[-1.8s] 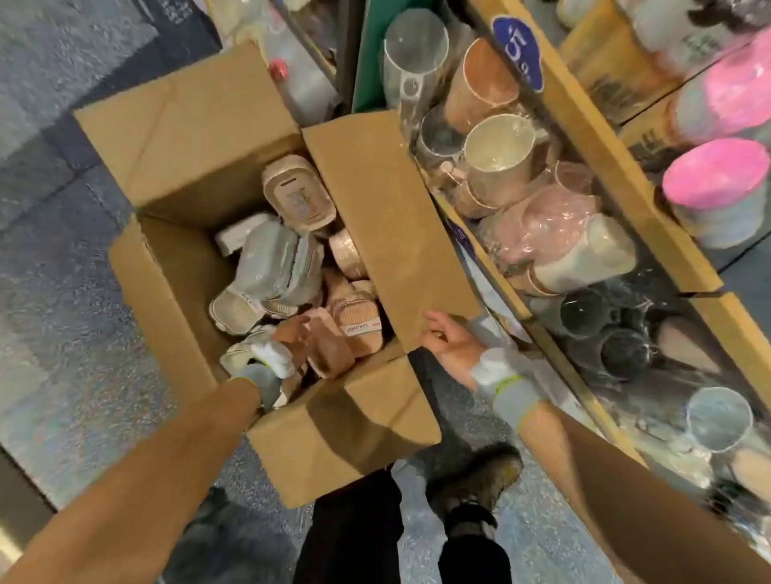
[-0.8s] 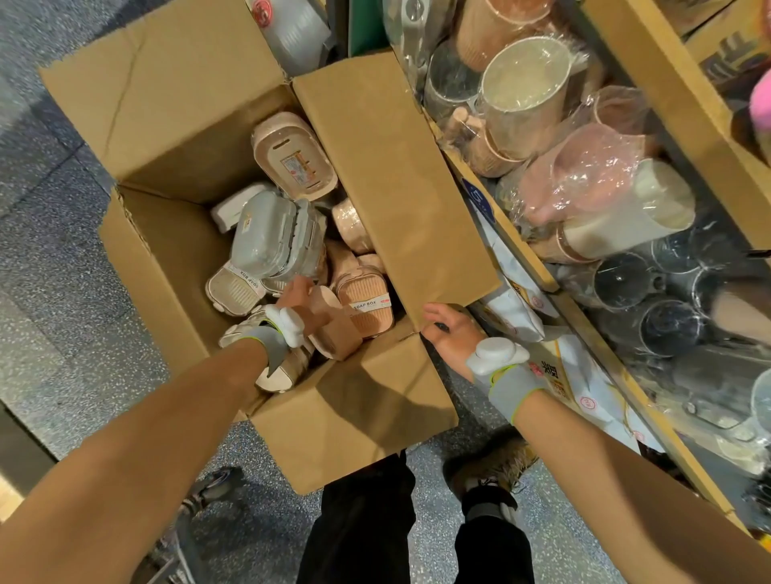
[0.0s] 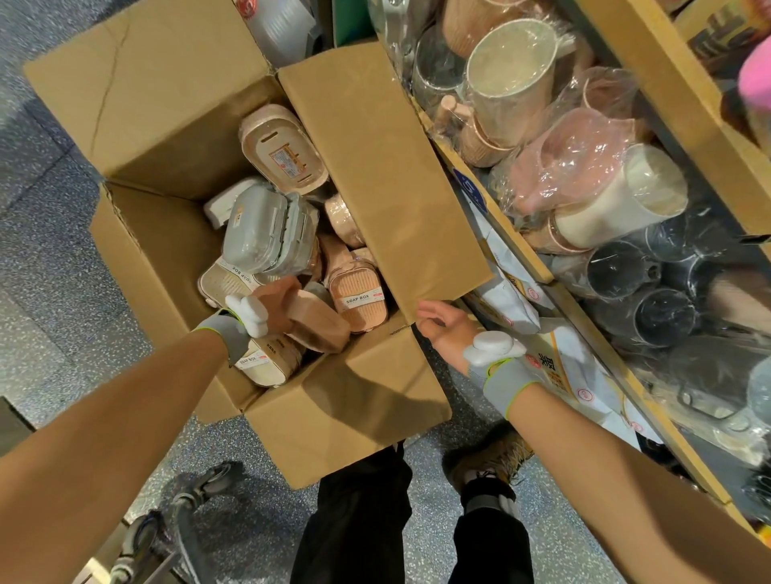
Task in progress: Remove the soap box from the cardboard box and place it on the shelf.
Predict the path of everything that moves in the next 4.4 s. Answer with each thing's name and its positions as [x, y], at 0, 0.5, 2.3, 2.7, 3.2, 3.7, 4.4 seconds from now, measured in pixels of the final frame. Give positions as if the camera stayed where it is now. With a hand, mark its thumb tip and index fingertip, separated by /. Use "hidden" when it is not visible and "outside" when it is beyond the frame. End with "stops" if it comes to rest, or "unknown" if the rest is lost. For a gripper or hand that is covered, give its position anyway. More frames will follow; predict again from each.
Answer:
pink open soap dish: [317, 321] [334, 320] [427, 291] [441, 292] [486, 290] [627, 301] outside
pink labeled soap box: [358, 296] [358, 296] [357, 304] [357, 301] [364, 294] [469, 304] outside
left hand: [295, 323]/[299, 288] [326, 306]/[331, 286] [347, 293]/[338, 284] [349, 290]/[338, 278] [358, 249]/[355, 251] [464, 235]/[479, 248] outside
right hand: [420, 321]/[414, 303] [387, 331]/[398, 294] [446, 313]/[463, 290] [463, 314]/[480, 288] [513, 314]/[531, 281] [671, 341]/[680, 293] outside

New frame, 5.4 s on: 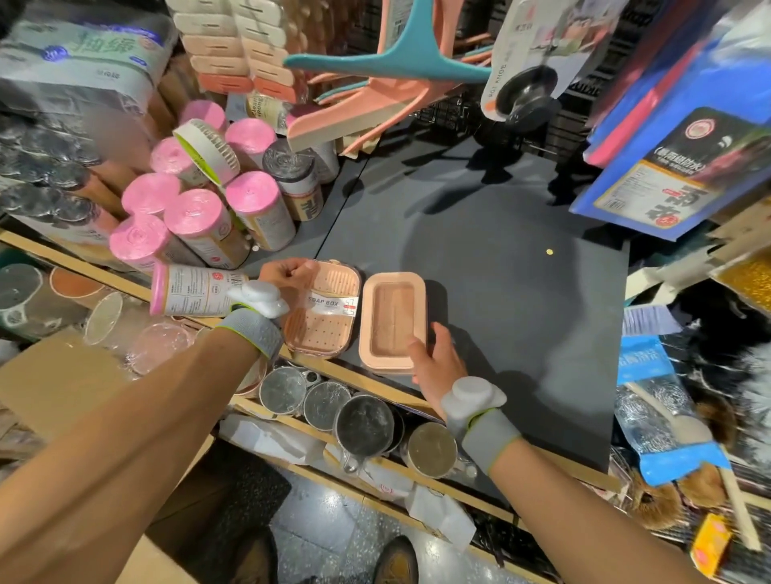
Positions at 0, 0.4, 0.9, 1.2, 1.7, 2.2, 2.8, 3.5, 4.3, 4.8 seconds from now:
pink open soap dish: [393, 320] [383, 323] [392, 326] [401, 329] [440, 334] [557, 331] [630, 303] [638, 295] [601, 301] hidden
left hand: [308, 263]/[317, 261] [326, 276]/[313, 264] [305, 300]/[310, 262] [321, 295]/[316, 265] [400, 342]/[404, 310] [493, 359]/[498, 324] [563, 324]/[570, 305] [574, 308]/[570, 295] [327, 359]/[337, 357] [125, 463]/[128, 465]
right hand: [411, 333]/[430, 317] [400, 341]/[410, 337] [407, 343]/[416, 336] [416, 348]/[423, 332] [452, 354]/[458, 335] [549, 366]/[554, 343] [614, 340]/[618, 327] [626, 324]/[630, 318] [411, 368]/[401, 363] [196, 404]/[175, 401]

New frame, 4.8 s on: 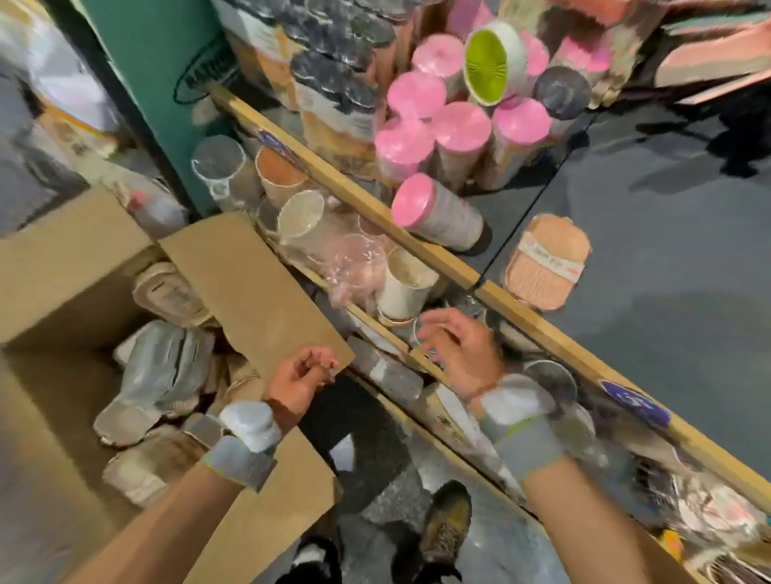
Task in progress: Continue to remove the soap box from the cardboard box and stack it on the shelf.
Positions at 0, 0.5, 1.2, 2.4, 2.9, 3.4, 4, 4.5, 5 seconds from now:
beige labeled soap box: hidden hidden [166, 459] [203, 444] [235, 421] [238, 420] [261, 406] [329, 384] [462, 412]
beige labeled soap box: hidden hidden [161, 485] [161, 485] [171, 463] [170, 462] [173, 440] [287, 399] [447, 405]
left hand: [326, 359]/[336, 362] [195, 420]/[202, 410] [138, 459]/[135, 439] [181, 408]/[184, 403] [141, 460]/[146, 441] [138, 455]/[153, 435] [166, 425]/[176, 403] [283, 354]/[274, 355] [446, 346]/[438, 343]
right hand: [424, 327]/[419, 320] [284, 369]/[274, 364] [241, 411]/[224, 412] [224, 432]/[222, 426] [254, 432]/[256, 420] [255, 434]/[259, 419] [276, 408]/[288, 386] [337, 394]/[339, 374] [478, 420]/[478, 379]

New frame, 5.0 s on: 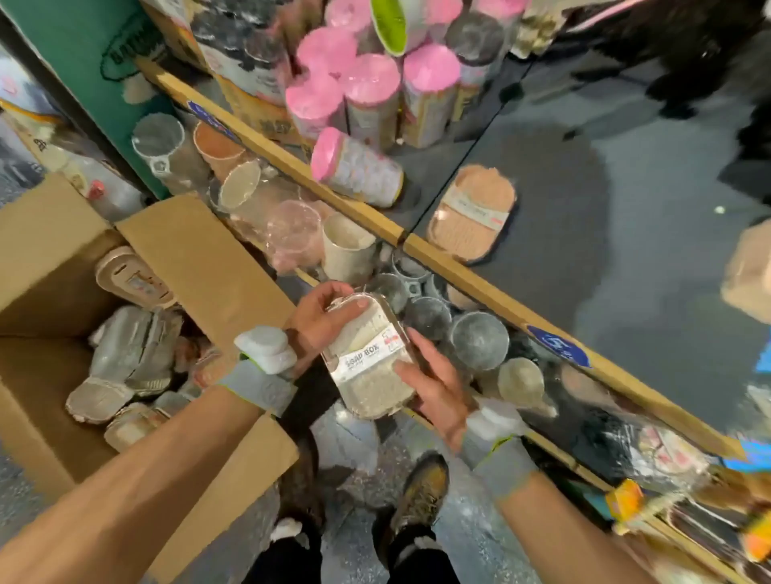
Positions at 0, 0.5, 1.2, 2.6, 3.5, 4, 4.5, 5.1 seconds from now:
beige labeled soap box: [379, 359] [521, 309] [582, 227] [533, 157] [525, 151] [521, 142] [520, 142] [515, 149]
beige labeled soap box: [367, 354] [521, 294] [599, 206] [555, 133] [545, 124] [537, 118] stops
left hand: [366, 298]/[360, 296] [516, 262]/[483, 245] [586, 188]/[576, 186] [456, 184]/[476, 162] [463, 156]/[474, 141] [483, 145]/[491, 132] [484, 146]/[488, 138] [447, 185]/[454, 170]
right hand: [387, 362]/[395, 326] [526, 309]/[524, 286] [590, 239]/[593, 213] [545, 178]/[552, 152] [538, 162]/[538, 144] [526, 154]/[530, 144] [523, 159]/[529, 148] [511, 208]/[505, 202]

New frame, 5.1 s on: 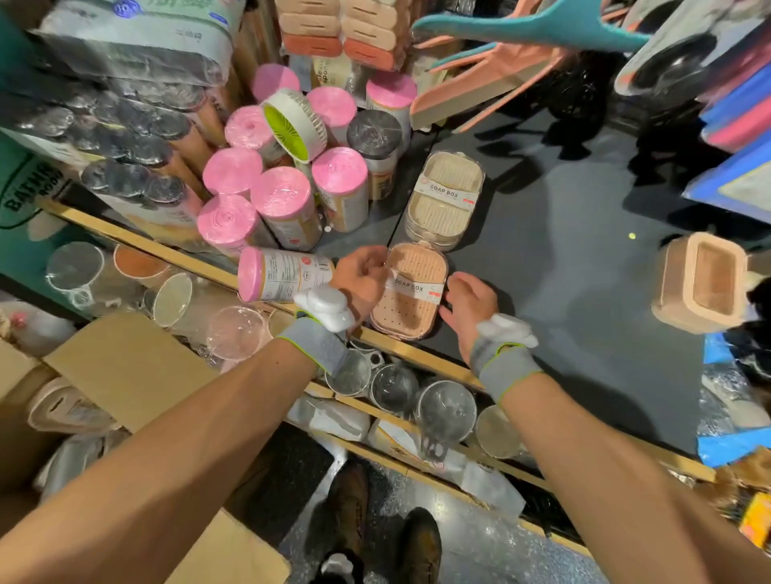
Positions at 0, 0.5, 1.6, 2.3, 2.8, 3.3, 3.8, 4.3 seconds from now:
cream labeled soap box: hidden hidden outside outside [132, 549] [169, 520] [173, 511] [164, 520]
left hand: [381, 270]/[385, 252] [300, 412]/[312, 400] [82, 581]/[64, 562] outside/[99, 567] [103, 529]/[109, 526] outside/[87, 560] outside/[104, 558] outside/[109, 568]
right hand: [447, 279]/[441, 272] [374, 378]/[363, 370] [158, 504]/[152, 497] [174, 515]/[173, 505] [156, 529]/[162, 516] [195, 527]/[205, 518] [197, 519]/[205, 510] [189, 523]/[182, 513]

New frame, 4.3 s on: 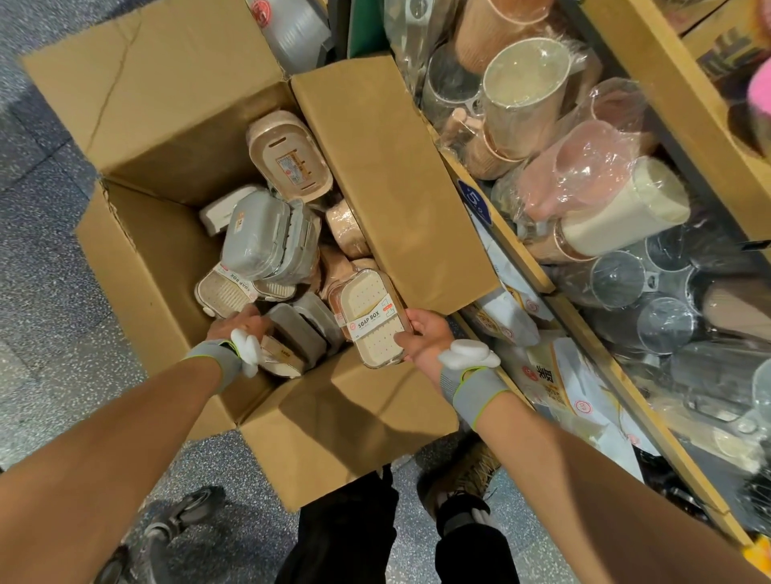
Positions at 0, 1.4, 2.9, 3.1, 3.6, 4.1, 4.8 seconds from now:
cream labeled soap box: [373, 318] hidden hidden hidden hidden hidden outside
cream ribbed soap box: [277, 355] hidden hidden hidden hidden hidden outside
left hand: [253, 349]/[270, 325] outside unknown

